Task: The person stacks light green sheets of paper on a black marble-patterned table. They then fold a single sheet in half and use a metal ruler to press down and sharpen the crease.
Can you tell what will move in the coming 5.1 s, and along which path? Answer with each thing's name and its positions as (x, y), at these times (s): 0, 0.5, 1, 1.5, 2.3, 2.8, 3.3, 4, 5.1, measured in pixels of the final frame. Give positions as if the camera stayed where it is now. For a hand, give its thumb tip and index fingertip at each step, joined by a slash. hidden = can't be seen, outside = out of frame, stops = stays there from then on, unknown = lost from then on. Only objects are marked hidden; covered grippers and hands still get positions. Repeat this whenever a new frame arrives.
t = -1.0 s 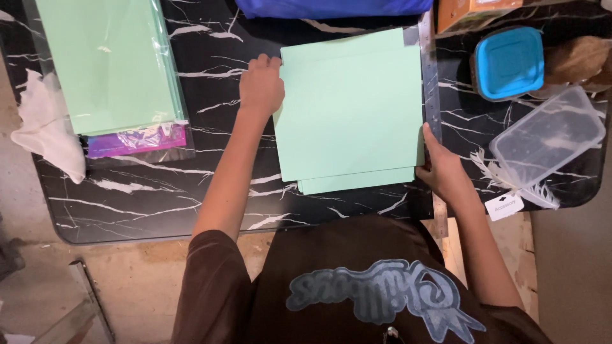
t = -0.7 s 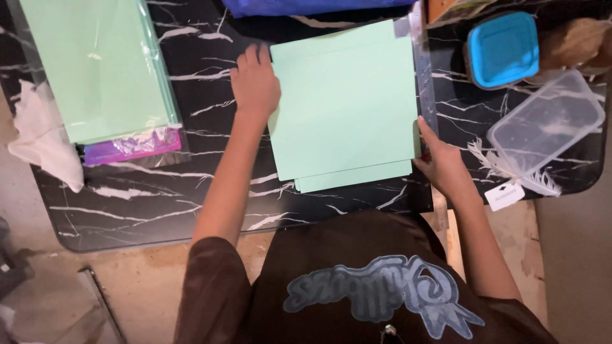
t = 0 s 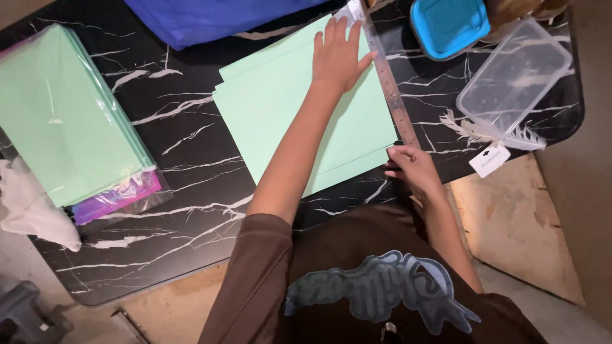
left hand: (374, 54)/(355, 21) (373, 174)/(399, 106) (364, 172)/(371, 135) (354, 152)/(361, 126) (359, 164)/(360, 131) (354, 61)/(347, 38) (364, 96)/(368, 74) (374, 141)/(379, 120) (245, 142)/(247, 144)
right hand: (393, 151)/(387, 151) (392, 150)/(388, 152) (390, 149)/(383, 149) (389, 144)/(383, 144) (390, 137)/(383, 138) (390, 140)/(382, 143) (384, 146)/(382, 145) (395, 140)/(393, 138) (392, 139)/(386, 120)

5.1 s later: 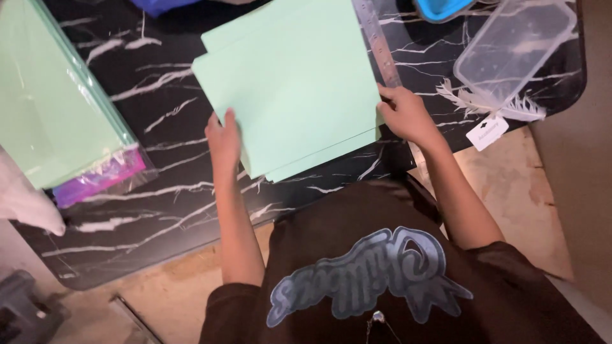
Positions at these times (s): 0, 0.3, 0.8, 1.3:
left hand: (226, 112)/(230, 116) (235, 102)/(207, 94) (224, 54)/(205, 47) (218, 44)/(195, 27)
right hand: (380, 104)/(374, 83) (390, 133)/(392, 78) (384, 132)/(379, 83) (379, 131)/(379, 79)

